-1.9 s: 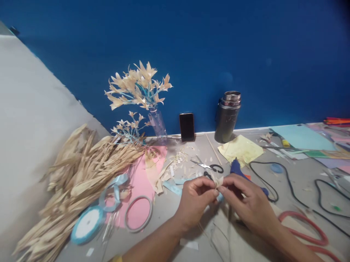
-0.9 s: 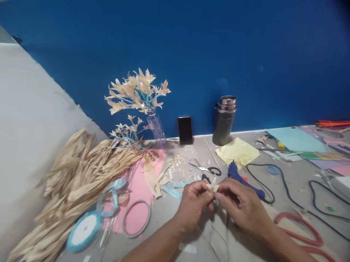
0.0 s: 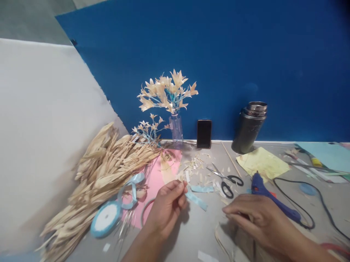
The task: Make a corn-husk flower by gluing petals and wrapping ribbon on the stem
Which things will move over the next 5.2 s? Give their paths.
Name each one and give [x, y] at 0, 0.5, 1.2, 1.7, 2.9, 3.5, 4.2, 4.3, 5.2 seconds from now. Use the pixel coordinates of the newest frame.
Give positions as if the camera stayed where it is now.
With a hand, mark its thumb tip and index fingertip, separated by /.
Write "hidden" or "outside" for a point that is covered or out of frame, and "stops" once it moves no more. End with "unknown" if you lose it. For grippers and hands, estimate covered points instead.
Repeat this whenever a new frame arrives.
small corn-husk flower on wire stem: [183, 177] [182, 177] [186, 174] [184, 176] hidden [212, 177] [217, 182] [215, 179] [217, 183]
small corn-husk petal: hidden hidden hidden hidden [203, 159] [223, 186] [223, 191] [222, 184] [224, 187]
right hand: [228, 212]/[228, 222] [214, 210]/[215, 225] [219, 188]/[219, 195] [205, 167]/[206, 171] [201, 167]/[202, 162] [224, 191]/[226, 197] [222, 194]/[225, 201] [223, 188]/[223, 196] [227, 188]/[232, 200]

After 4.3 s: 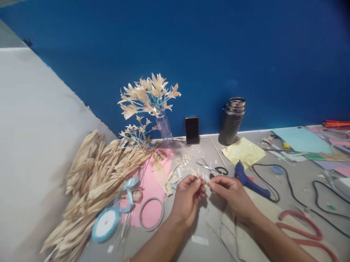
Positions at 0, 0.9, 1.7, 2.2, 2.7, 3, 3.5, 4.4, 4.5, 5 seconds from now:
small corn-husk flower on wire stem: [201, 177] [203, 180] [208, 171] [216, 168] [222, 172] [219, 172] [221, 175] [222, 177] stops
blue hot glue gun: [246, 179] [246, 179] [246, 179] [245, 178] [241, 167] stops
left hand: [204, 180]/[200, 183] [206, 184]/[200, 188] [211, 172]/[205, 177] [216, 171]/[215, 172] [224, 179]/[222, 180] [222, 177]/[216, 180] [225, 181]/[219, 183] stops
right hand: [208, 183]/[209, 189] [212, 183]/[216, 192] [241, 177]/[240, 180] [248, 182]/[245, 182] [231, 177]/[232, 182] [233, 175]/[235, 182] [229, 177]/[231, 184] [225, 179]/[226, 181] [226, 178]/[228, 183] [231, 175]/[236, 186]

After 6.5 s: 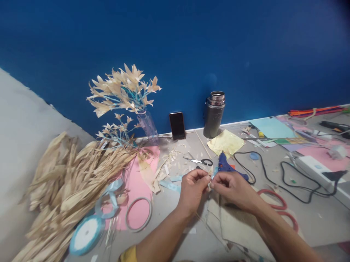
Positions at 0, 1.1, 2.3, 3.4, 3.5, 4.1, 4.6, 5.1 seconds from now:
small corn-husk flower on wire stem: [210, 178] [211, 177] [207, 171] [203, 170] [200, 167] [208, 143] [210, 140] [212, 141]
blue hot glue gun: [225, 166] [225, 166] [225, 166] [225, 166] [225, 166] [227, 164] [240, 151] [230, 154]
left hand: [211, 177]/[209, 179] [210, 176]/[207, 178] [209, 173]/[205, 176] [207, 172]/[202, 174] [204, 167]/[199, 170] [210, 141]/[206, 146] [211, 140]/[208, 143] [214, 142]/[212, 143]
right hand: [212, 183]/[218, 190] [213, 184]/[217, 189] [212, 180]/[217, 185] [215, 184]/[215, 189] [220, 175]/[221, 177] [231, 172]/[227, 166] [236, 160]/[233, 159] [234, 161]/[231, 171]

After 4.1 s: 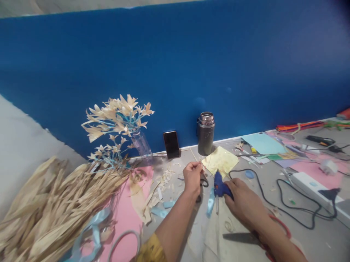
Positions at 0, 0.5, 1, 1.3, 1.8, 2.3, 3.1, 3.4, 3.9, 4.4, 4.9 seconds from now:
small corn-husk flower on wire stem: [202, 163] [205, 158] [207, 160] [208, 160] [207, 161] [206, 159] [207, 159] [209, 158] [222, 162] [223, 166] [226, 170]
blue hot glue gun: [221, 187] [233, 172] [223, 176] [223, 176] [225, 176] [225, 176] [227, 177] [224, 183] [225, 189] stops
left hand: [204, 161]/[201, 165] [206, 159]/[203, 161] [208, 161]/[207, 162] [210, 162]/[208, 163] [210, 162]/[208, 164] [208, 159]/[206, 162] [209, 161]/[207, 163] [213, 158]/[209, 160] [222, 163]/[221, 164] [222, 165]/[223, 165] [222, 175]/[225, 176]
right hand: [228, 194]/[224, 187] [232, 181]/[229, 179] [229, 182]/[228, 193] [228, 184]/[228, 193] [229, 182]/[228, 191] [229, 184]/[227, 191] [229, 184]/[224, 184] [229, 192]/[225, 186] [224, 164]/[232, 174] [226, 167]/[229, 173] [231, 166]/[231, 171]

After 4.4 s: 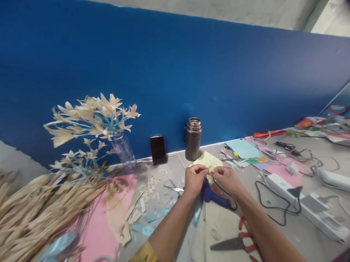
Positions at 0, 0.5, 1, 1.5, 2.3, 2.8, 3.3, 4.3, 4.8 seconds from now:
left hand: [209, 171]/[210, 171] [209, 181]/[211, 183] [209, 177]/[212, 180] [208, 179]/[211, 179] [211, 182]/[212, 183] [211, 181]/[210, 182] [211, 180]/[211, 182] [210, 180]/[209, 181] [209, 180]/[208, 180]

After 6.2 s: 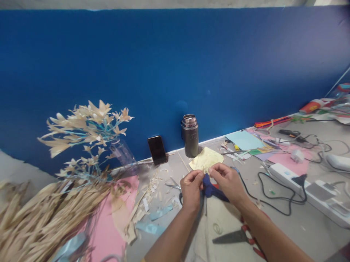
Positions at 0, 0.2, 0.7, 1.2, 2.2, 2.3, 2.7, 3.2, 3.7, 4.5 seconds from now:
small corn-husk flower on wire stem: [206, 170] [207, 171] [207, 171] [208, 172] [206, 172] [206, 172] [207, 172] [206, 176] [189, 194] [172, 205]
left hand: [204, 172]/[204, 173] [205, 172]/[204, 173] [207, 174]/[205, 174] [208, 175]/[208, 177] [206, 175]/[204, 175] [206, 174]/[204, 175] [207, 176]/[205, 175] [205, 177]/[204, 183] [192, 194]/[190, 195] [173, 207]/[173, 213]
right hand: [210, 169]/[211, 176] [210, 168]/[211, 175] [210, 169]/[212, 176] [211, 170]/[211, 176] [210, 170]/[212, 178] [209, 171]/[211, 178] [211, 169]/[211, 177] [210, 172]/[210, 179] [205, 180]/[202, 182] [201, 187]/[199, 189]

